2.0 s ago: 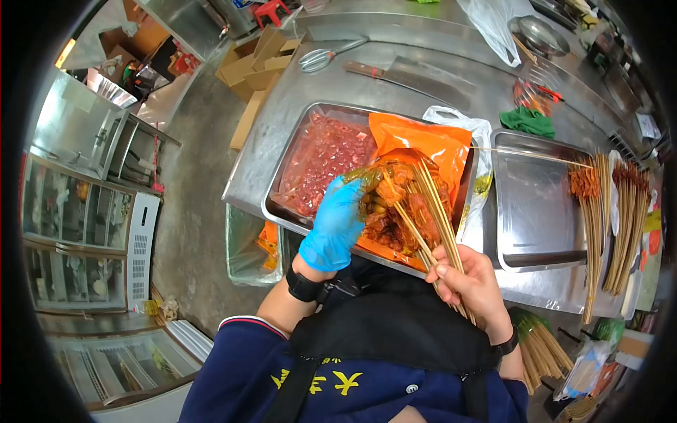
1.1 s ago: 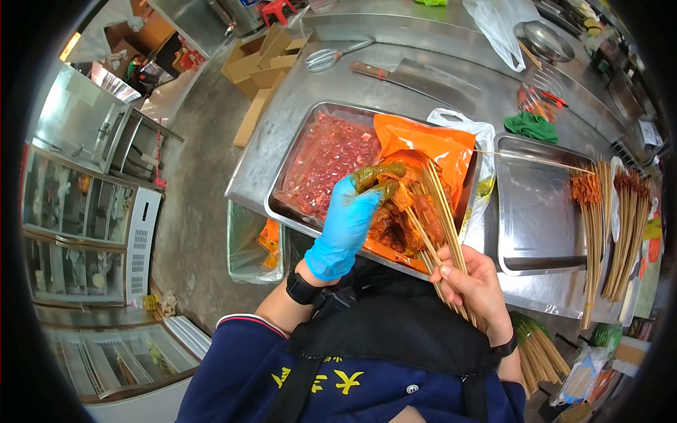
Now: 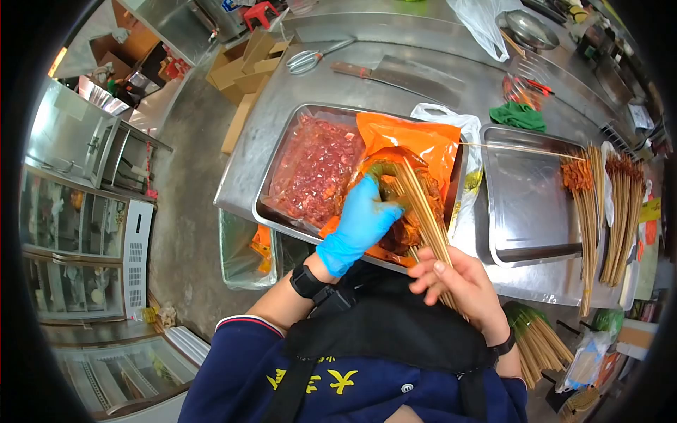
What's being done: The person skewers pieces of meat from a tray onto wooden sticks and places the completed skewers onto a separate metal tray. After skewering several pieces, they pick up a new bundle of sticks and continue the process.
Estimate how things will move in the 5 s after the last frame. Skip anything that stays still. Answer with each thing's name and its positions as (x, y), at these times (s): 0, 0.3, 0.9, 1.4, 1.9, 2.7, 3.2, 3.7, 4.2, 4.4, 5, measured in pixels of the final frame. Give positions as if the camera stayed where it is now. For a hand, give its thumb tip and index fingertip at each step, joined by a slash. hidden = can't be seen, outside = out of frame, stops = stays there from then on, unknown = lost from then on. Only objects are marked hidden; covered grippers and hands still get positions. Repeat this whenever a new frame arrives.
left hand: (398, 196)/(398, 172) (387, 195)/(396, 189) (396, 209)/(406, 200) (391, 206)/(405, 197) (342, 203)/(346, 195) (354, 205)/(357, 198) (339, 190)/(349, 188) (362, 211)/(357, 204) (332, 195)/(341, 189) (340, 195)/(348, 186) (356, 224)/(354, 212)
right hand: (438, 265)/(421, 254) (442, 253)/(427, 246) (434, 259)/(429, 243) (431, 263)/(428, 247) (447, 254)/(439, 238) stops

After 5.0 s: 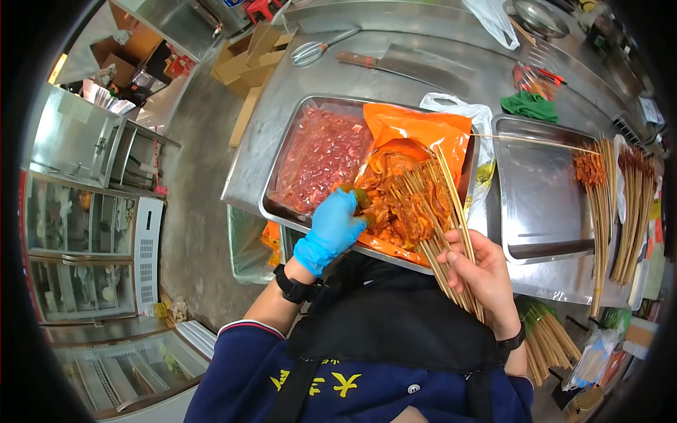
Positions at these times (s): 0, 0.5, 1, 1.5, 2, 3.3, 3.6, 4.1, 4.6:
marinated meat slice: hidden hidden (352, 214) (361, 176) (375, 169) (387, 170) (390, 172) (386, 169) (406, 189)
left hand: (364, 219)/(362, 207) (359, 221)/(358, 216) (352, 209)/(355, 207) (322, 162)/(343, 144) (379, 176)/(384, 149) (384, 178)/(393, 157) (386, 184)/(399, 162) (369, 161)/(383, 150) (391, 194)/(401, 172)

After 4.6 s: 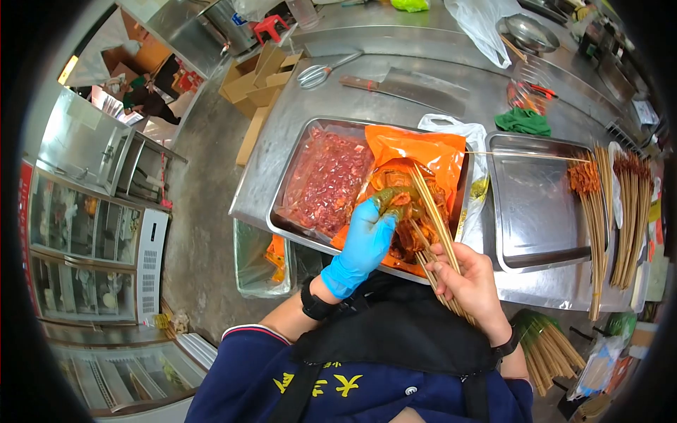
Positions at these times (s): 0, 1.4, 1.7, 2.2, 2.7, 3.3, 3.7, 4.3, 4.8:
marinated meat slice: (402, 202) (401, 199) (422, 226) hidden hidden hidden hidden hidden hidden
left hand: (388, 207)/(398, 187) (388, 203)/(397, 182) (411, 226)/(422, 205) (409, 211)/(408, 187) (403, 212)/(413, 204) (398, 210)/(412, 195) (400, 206)/(415, 193) (371, 212)/(375, 195) (402, 206)/(413, 184)
right hand: (440, 266)/(434, 250) (440, 266)/(435, 250) (443, 263)/(443, 258) (444, 268)/(435, 257) (433, 266)/(423, 258) (444, 258)/(435, 248) (445, 248)/(436, 239) (463, 258)/(458, 235) (457, 259)/(452, 236)

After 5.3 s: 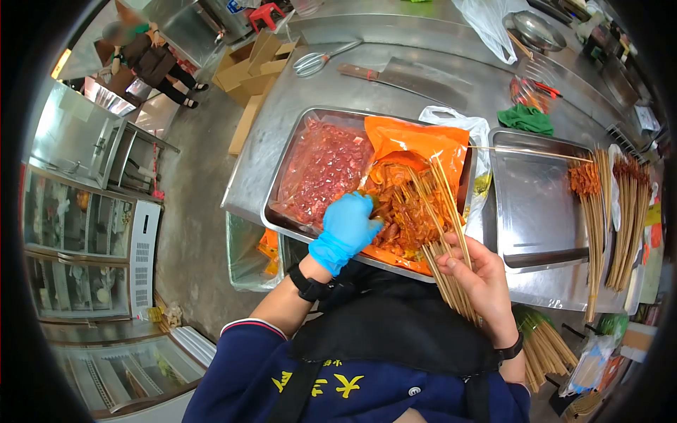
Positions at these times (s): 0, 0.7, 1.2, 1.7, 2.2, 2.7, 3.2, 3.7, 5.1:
bundle of wooden skewers: (446, 243) (443, 242) (437, 246) stops
marinated meat slice: hidden (351, 207) (361, 175) (363, 165) (379, 190) (361, 170) (356, 167) (380, 192) (388, 202)
left hand: (375, 220)/(368, 208) (352, 212)/(358, 206) (361, 185)/(373, 172) (363, 179)/(371, 162) (383, 199)/(384, 183) (345, 169)/(363, 160) (354, 171)/(361, 159) (385, 203)/(387, 181) (369, 184)/(385, 178)
right hand: (452, 260)/(448, 236) (450, 260)/(444, 237) (436, 270)/(429, 246) (438, 269)/(429, 245) (436, 266)/(426, 245) stops

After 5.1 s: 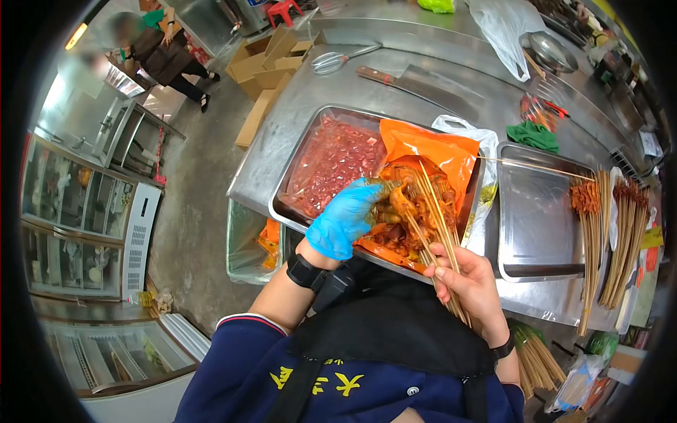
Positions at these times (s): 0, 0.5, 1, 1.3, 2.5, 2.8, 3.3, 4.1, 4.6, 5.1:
marinated meat slice: (401, 202) (405, 196) (410, 204) (426, 227) hidden hidden hidden hidden hidden hidden
marinated meat slice: hidden hidden hidden hidden hidden hidden hidden (367, 213) (376, 205) (385, 190)
left hand: (384, 183)/(400, 178) (395, 184)/(404, 170) (398, 199)/(404, 179) (419, 227)/(427, 212) (412, 209)/(421, 197) (409, 212)/(421, 201) (355, 207)/(359, 200) (357, 208)/(366, 202) (367, 222)/(373, 207) (367, 180)/(382, 169)
right hand: (439, 269)/(432, 248) (443, 266)/(435, 247) (441, 267)/(433, 247) (443, 265)/(438, 244) (443, 262)/(432, 250) (449, 259)/(442, 245) (454, 259)/(450, 247) stops

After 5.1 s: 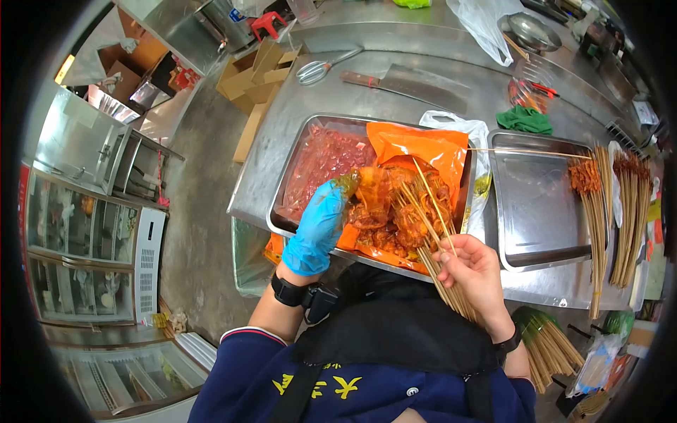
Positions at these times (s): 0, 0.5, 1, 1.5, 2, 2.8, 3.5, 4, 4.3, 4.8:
marinated meat slice: (371, 194) (380, 186) (376, 187) (365, 175) (372, 171) (372, 168) (386, 186) (396, 197) (393, 187) (405, 197)
left hand: (352, 186)/(367, 174) (375, 196)/(382, 173) (357, 182)/(373, 171) (356, 173)/(368, 159) (359, 171)/(371, 160) (366, 172)/(374, 154) (371, 178)/(380, 161) (381, 185)/(395, 179) (372, 184)/(387, 174) (389, 200)/(399, 178)

